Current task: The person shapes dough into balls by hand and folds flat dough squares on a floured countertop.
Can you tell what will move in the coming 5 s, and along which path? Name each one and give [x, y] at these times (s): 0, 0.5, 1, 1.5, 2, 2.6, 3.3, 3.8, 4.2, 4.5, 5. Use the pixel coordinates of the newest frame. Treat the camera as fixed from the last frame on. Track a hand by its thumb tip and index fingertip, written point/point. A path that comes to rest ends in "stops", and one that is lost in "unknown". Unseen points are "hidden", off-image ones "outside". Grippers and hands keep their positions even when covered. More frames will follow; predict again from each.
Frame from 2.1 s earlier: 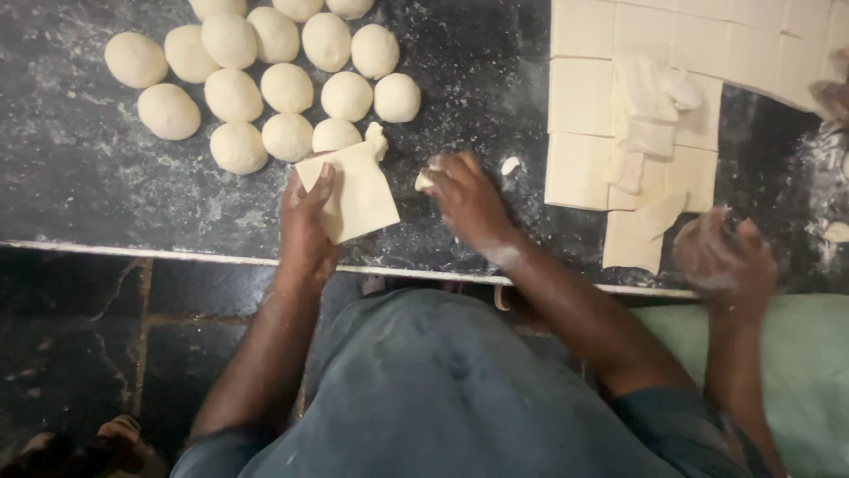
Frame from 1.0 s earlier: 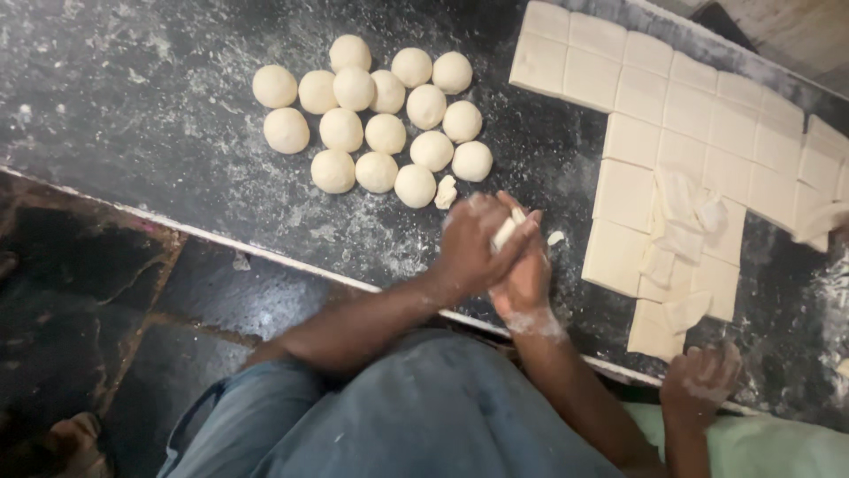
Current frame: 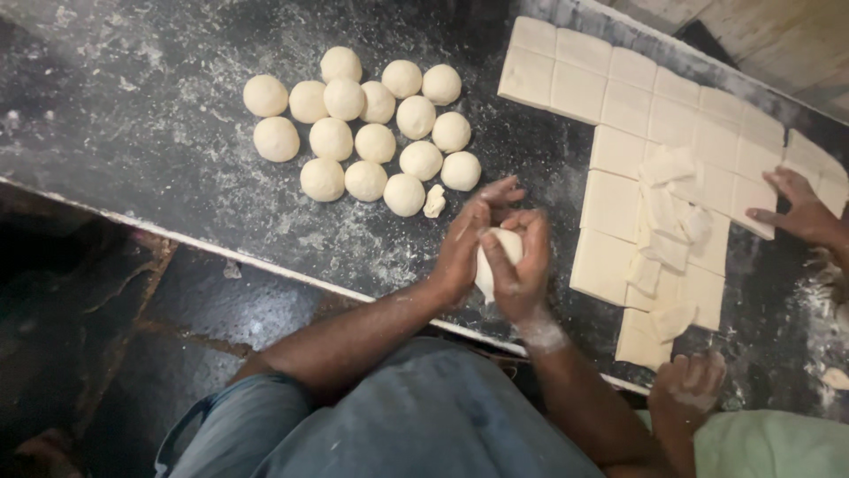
dough portion: [496, 260] [470, 219] [442, 303] [401, 224] [502, 205] [530, 234] [528, 232] [498, 203] [435, 306] [408, 277] [471, 238]
small dough scrap: hidden hidden hidden [518, 237] [495, 224] [465, 207] stops
left hand: [473, 200]/[509, 180] [426, 185]/[500, 200] [479, 309]/[487, 297] [399, 184]/[413, 196] [480, 192]/[498, 171] [488, 195]/[568, 165] [463, 173]/[574, 115] [466, 167]/[506, 168] [467, 317]/[472, 309] [438, 261]/[447, 268] [447, 207]/[479, 201]
right hand: [487, 236]/[503, 226] [490, 243]/[518, 214] [492, 290]/[467, 279] [509, 267]/[513, 242] [521, 203]/[501, 184] [481, 255]/[507, 212] [476, 262]/[529, 224] [489, 246]/[526, 217] [470, 286]/[453, 285] [502, 309]/[495, 299] [466, 263]/[473, 231]

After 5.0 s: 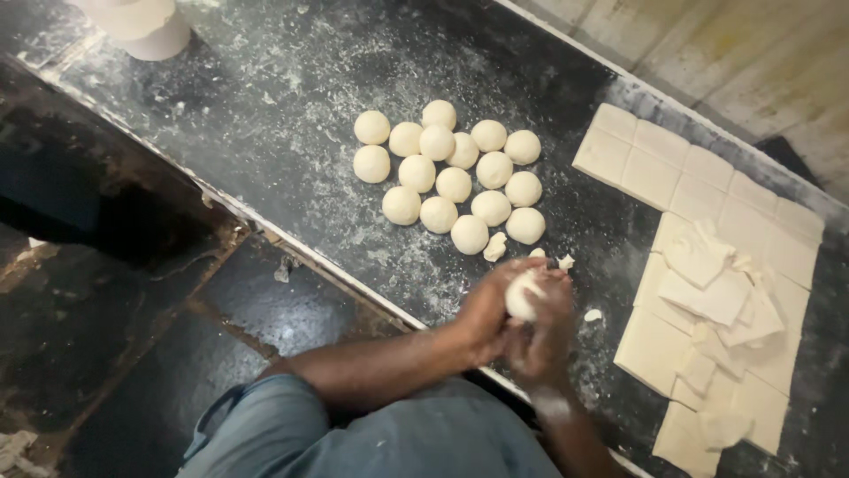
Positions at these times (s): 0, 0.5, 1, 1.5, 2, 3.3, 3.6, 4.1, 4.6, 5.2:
dough portion: [525, 295] [533, 315] [532, 313] [534, 319] [635, 298] [471, 189] stops
dough portion: [601, 155] [601, 155] [601, 155] [601, 155] [601, 155] [601, 155] [601, 155] [601, 155] [601, 155] [656, 197]
small dough scrap: [495, 247] [495, 247] [495, 247] [495, 247] [495, 247] [495, 247] [503, 285] [571, 290] [573, 302] [573, 302]
small dough scrap: [537, 254] [537, 254] [537, 254] [537, 254] [537, 254] [533, 295] [515, 267] hidden hidden hidden
left hand: [511, 260]/[541, 261] [497, 259]/[563, 269] [508, 220]/[604, 204] [491, 210]/[581, 201] [521, 258]/[538, 285] [456, 276]/[449, 280] [461, 278]/[454, 283] [451, 288]/[443, 296] [459, 289]/[449, 294] [468, 269]/[467, 260]
right hand: [526, 309]/[536, 283] [515, 298]/[542, 267] [486, 325]/[534, 287] [511, 301]/[557, 284] [596, 293]/[636, 257] [535, 312]/[531, 300] [521, 293]/[520, 274] [604, 304]/[605, 284] [618, 243]/[630, 224] [615, 218]/[608, 216]

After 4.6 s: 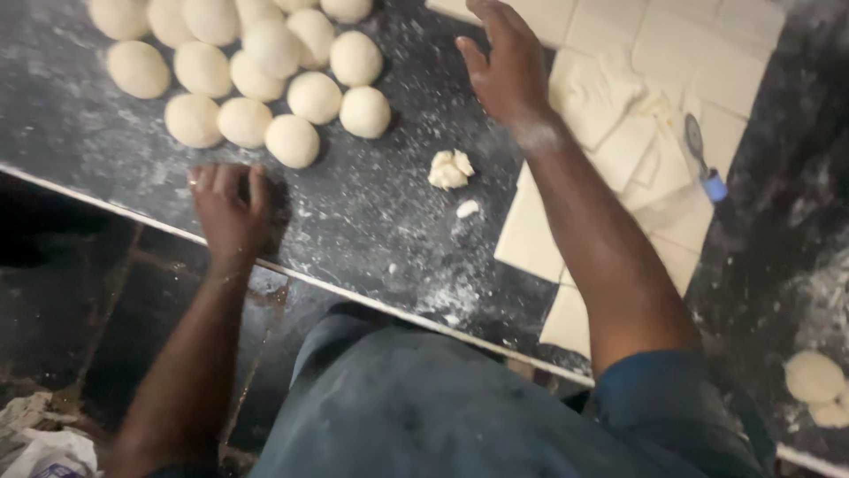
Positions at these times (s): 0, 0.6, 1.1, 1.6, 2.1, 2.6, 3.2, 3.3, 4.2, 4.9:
dough portion: [454, 7] [372, 34] [331, 183] [333, 209] [332, 123] [328, 214] [200, 157] [217, 124] [290, 149] [292, 181]
small dough scrap: hidden hidden hidden hidden hidden hidden [304, 189] [330, 150] [292, 95] [292, 95]
left hand: [258, 167]/[250, 175] [232, 143]/[239, 127] [317, 176]/[312, 148] [343, 139]/[398, 154] [320, 79]/[329, 91] [328, 217]/[367, 180] [185, 92]/[225, 102] [194, 77]/[205, 58] [198, 100]/[310, 45] [101, 86]/outside
right hand: [461, 45]/[471, 7] [414, 6]/[411, 5] [321, 194]/[348, 170] [304, 162]/[322, 88] [323, 185]/[329, 150] [338, 192]/[319, 173] [319, 212]/[326, 196] [333, 137]/[341, 116] [166, 227]/[211, 104] [190, 213]/[221, 170]

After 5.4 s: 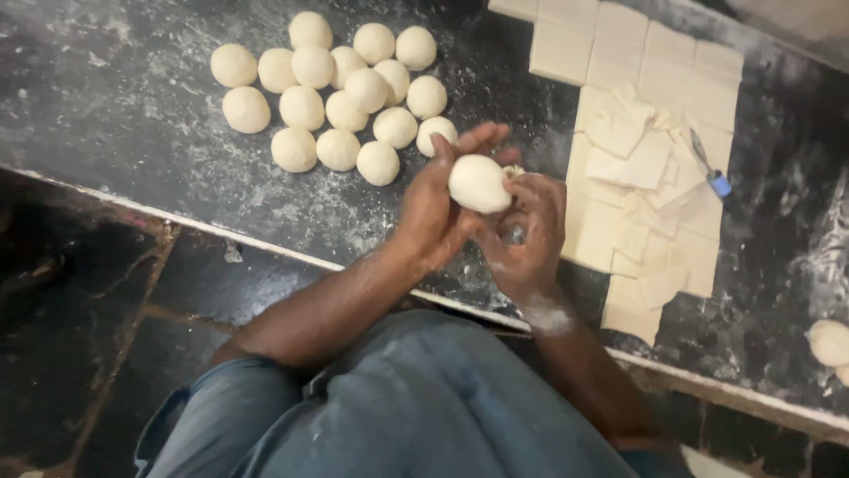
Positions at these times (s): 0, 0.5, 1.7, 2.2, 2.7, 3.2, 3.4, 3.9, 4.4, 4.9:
dough portion: [479, 183] [414, 290] [489, 213] [490, 234] [453, 264] [419, 175] stops
dough portion: [589, 235] [589, 235] [589, 235] [589, 235] [589, 235] [589, 235] [589, 235] [589, 235] [506, 234] [522, 241]
left hand: [432, 137]/[491, 130] [437, 309]/[440, 299] [432, 155]/[520, 142] [390, 133]/[506, 88] [389, 157]/[474, 111] [291, 172]/[305, 176] [331, 191]/[341, 203] [400, 193]/[404, 203] [489, 223]/[488, 211] [496, 237]/[490, 204]
right hand: [468, 222]/[510, 179] [470, 293]/[456, 285] [448, 230]/[490, 176] [439, 241]/[491, 185] [406, 254]/[440, 227] [465, 209]/[475, 200] [513, 248]/[516, 247] [563, 268]/[587, 246] [534, 223]/[546, 214] [495, 252]/[511, 236]

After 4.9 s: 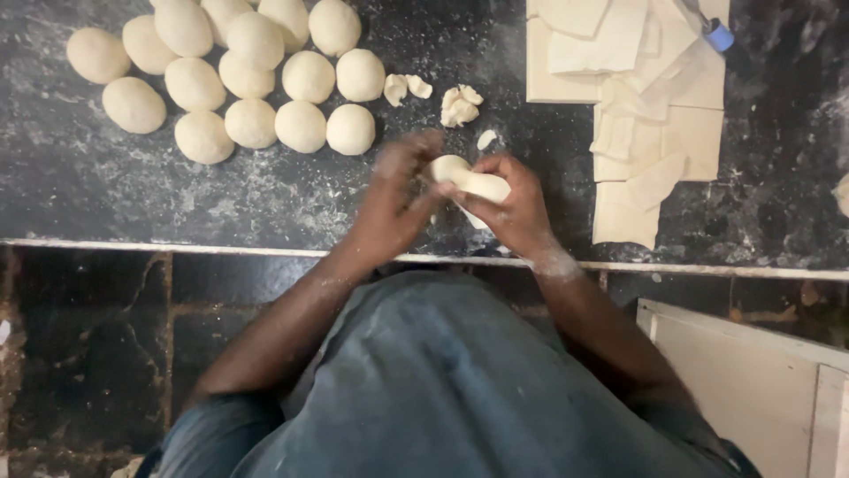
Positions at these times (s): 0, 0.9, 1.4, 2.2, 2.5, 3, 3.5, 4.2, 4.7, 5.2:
dough portion: [471, 186] [438, 157] [432, 197] [408, 189] [349, 178] [329, 226] [239, 263] [375, 156] [330, 178] [340, 137]
small dough lump: hidden hidden hidden hidden hidden hidden [343, 286] [418, 130] stops
left hand: [447, 183]/[434, 144] [429, 118]/[433, 129] [417, 142]/[428, 146] [389, 146]/[403, 110] [314, 137]/[345, 138] [328, 247]/[352, 213] [256, 270]/[267, 263] [359, 156]/[331, 107] [236, 124]/[292, 54] [197, 86]/[316, 34]
right hand: [456, 195]/[470, 172] [417, 206]/[434, 153] [415, 203]/[423, 167] [383, 201]/[388, 152] [350, 195]/[353, 132] [320, 234]/[306, 219] [311, 289]/[303, 273] [387, 145]/[375, 122] [320, 135]/[307, 153] [252, 143]/[278, 82]

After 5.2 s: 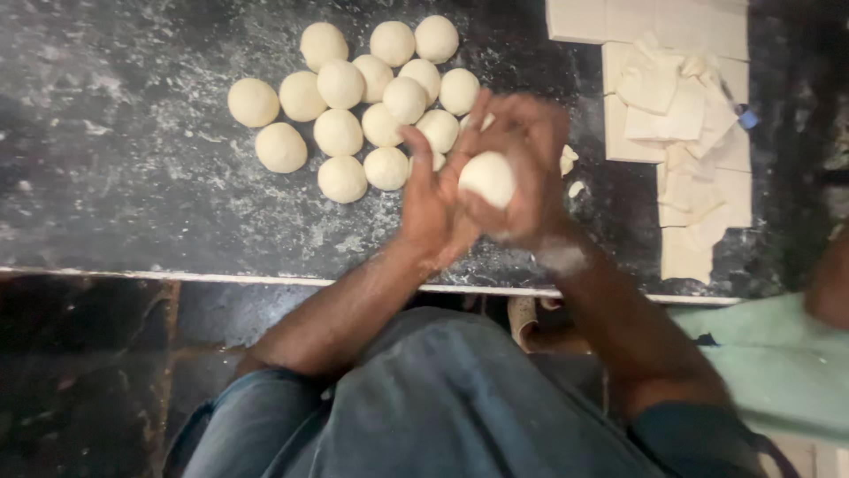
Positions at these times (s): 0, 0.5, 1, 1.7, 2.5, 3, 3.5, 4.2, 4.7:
dough portion: [487, 179] [480, 233] [524, 191] [458, 220] [414, 142] stops
flat dough square: [576, 17] [576, 17] [576, 17] [576, 17] [576, 17] [581, 11] [598, 234] [634, 264] [550, 235]
left hand: [400, 131]/[489, 95] [403, 129]/[503, 63] [428, 131]/[536, 79] [324, 157]/[380, 133] [366, 210]/[357, 205] [348, 213]/[336, 210] [552, 193]/[547, 192] [611, 261]/[591, 227] [529, 186]/[525, 198]
right hand: [450, 182]/[481, 133] [450, 257]/[471, 222] [473, 207]/[512, 162] [442, 264]/[462, 186] [536, 144]/[542, 140] [586, 4]/[591, 3] [607, 190]/[611, 180] [573, 238]/[579, 243] [575, 205]/[569, 204]

